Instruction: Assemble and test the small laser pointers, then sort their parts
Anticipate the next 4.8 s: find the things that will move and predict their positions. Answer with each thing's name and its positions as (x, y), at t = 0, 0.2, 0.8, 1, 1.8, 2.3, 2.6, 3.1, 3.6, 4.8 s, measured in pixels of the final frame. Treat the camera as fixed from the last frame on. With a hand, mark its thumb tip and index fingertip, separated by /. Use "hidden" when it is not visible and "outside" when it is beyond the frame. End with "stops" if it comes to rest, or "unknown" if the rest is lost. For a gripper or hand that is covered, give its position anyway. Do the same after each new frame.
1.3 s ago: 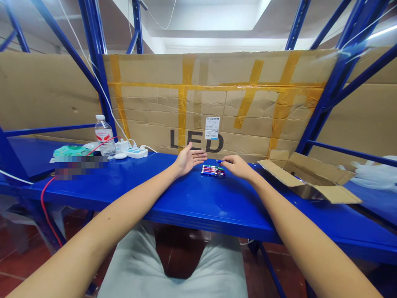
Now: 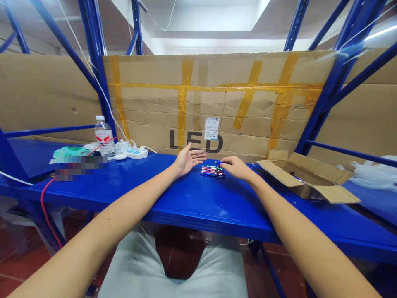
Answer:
blue laser pointer: (220, 162) (220, 162) (218, 163) (218, 163) (214, 163) (212, 160) (213, 161) (212, 166) stops
left hand: (190, 142)/(205, 151) (190, 142)/(205, 152) (188, 141)/(204, 151) (189, 141)/(204, 151) (208, 164)/(210, 163) (207, 160)/(209, 159) (207, 162)/(209, 161) (205, 163)/(206, 165) (185, 165)/(187, 163) (203, 164)/(206, 165)
right hand: (220, 164)/(220, 170) (219, 164)/(220, 170) (217, 166)/(219, 171) (218, 165)/(221, 171) (218, 169)/(219, 164) (221, 161)/(220, 163) (220, 163)/(218, 164) (220, 165)/(217, 166) (233, 169)/(232, 172) (225, 168)/(225, 171)

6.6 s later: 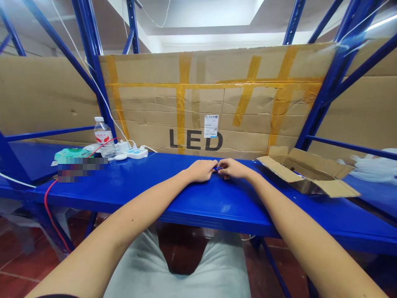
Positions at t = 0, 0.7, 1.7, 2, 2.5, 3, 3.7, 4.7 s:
blue laser pointer barrel: (215, 167) (215, 170) (209, 170) (208, 169) (208, 170) (209, 170) (209, 171) (205, 168)
left hand: (215, 170)/(215, 169) (217, 172)/(217, 171) (208, 174)/(209, 173) (206, 171)/(210, 172) (207, 174)/(209, 175) (209, 174)/(210, 176) (212, 176)/(214, 177) (207, 171)/(206, 170)

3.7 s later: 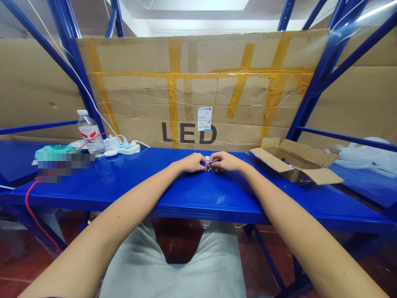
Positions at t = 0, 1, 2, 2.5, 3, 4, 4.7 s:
blue laser pointer barrel: (203, 164) (199, 161) (196, 168) (191, 164) (191, 163) (196, 169) (196, 176)
blue laser pointer head: (211, 162) (213, 163) (213, 171) stops
left hand: (206, 169)/(208, 170) (201, 165)/(200, 164) (197, 174)/(201, 172) (191, 167)/(196, 167) (191, 168)/(193, 167) (199, 169)/(194, 165) (200, 173)/(196, 172)
right hand: (211, 166)/(211, 165) (213, 165)/(214, 164) (217, 171)/(214, 173) stops

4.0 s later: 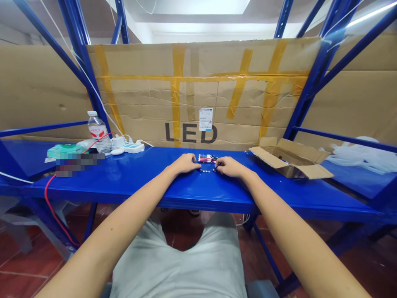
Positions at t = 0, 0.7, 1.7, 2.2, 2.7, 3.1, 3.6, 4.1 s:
left hand: (201, 165)/(196, 163) (202, 169)/(199, 169) (198, 159)/(194, 164) (197, 160)/(194, 165) (196, 160)/(193, 165) (197, 160)/(193, 165) (200, 155)/(199, 159) (207, 163)/(206, 163)

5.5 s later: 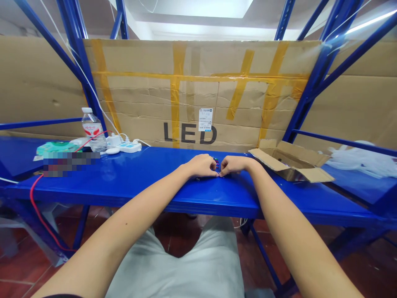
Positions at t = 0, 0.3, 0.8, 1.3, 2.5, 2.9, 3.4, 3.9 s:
blue laser pointer head: (220, 174) (218, 166) (213, 152) (212, 156) (215, 170) stops
left hand: (217, 174)/(213, 173) (215, 167)/(215, 167) (211, 152)/(207, 152) (212, 156)/(210, 156) (197, 167)/(197, 168) (196, 166)/(196, 169) (199, 167)/(199, 169) (200, 164)/(200, 166)
right hand: (221, 176)/(225, 175) (220, 173)/(223, 171) (212, 150)/(216, 149) (212, 159)/(214, 159) (218, 176)/(217, 174) (219, 177)/(217, 175) (219, 177)/(218, 175) (219, 173)/(218, 173)

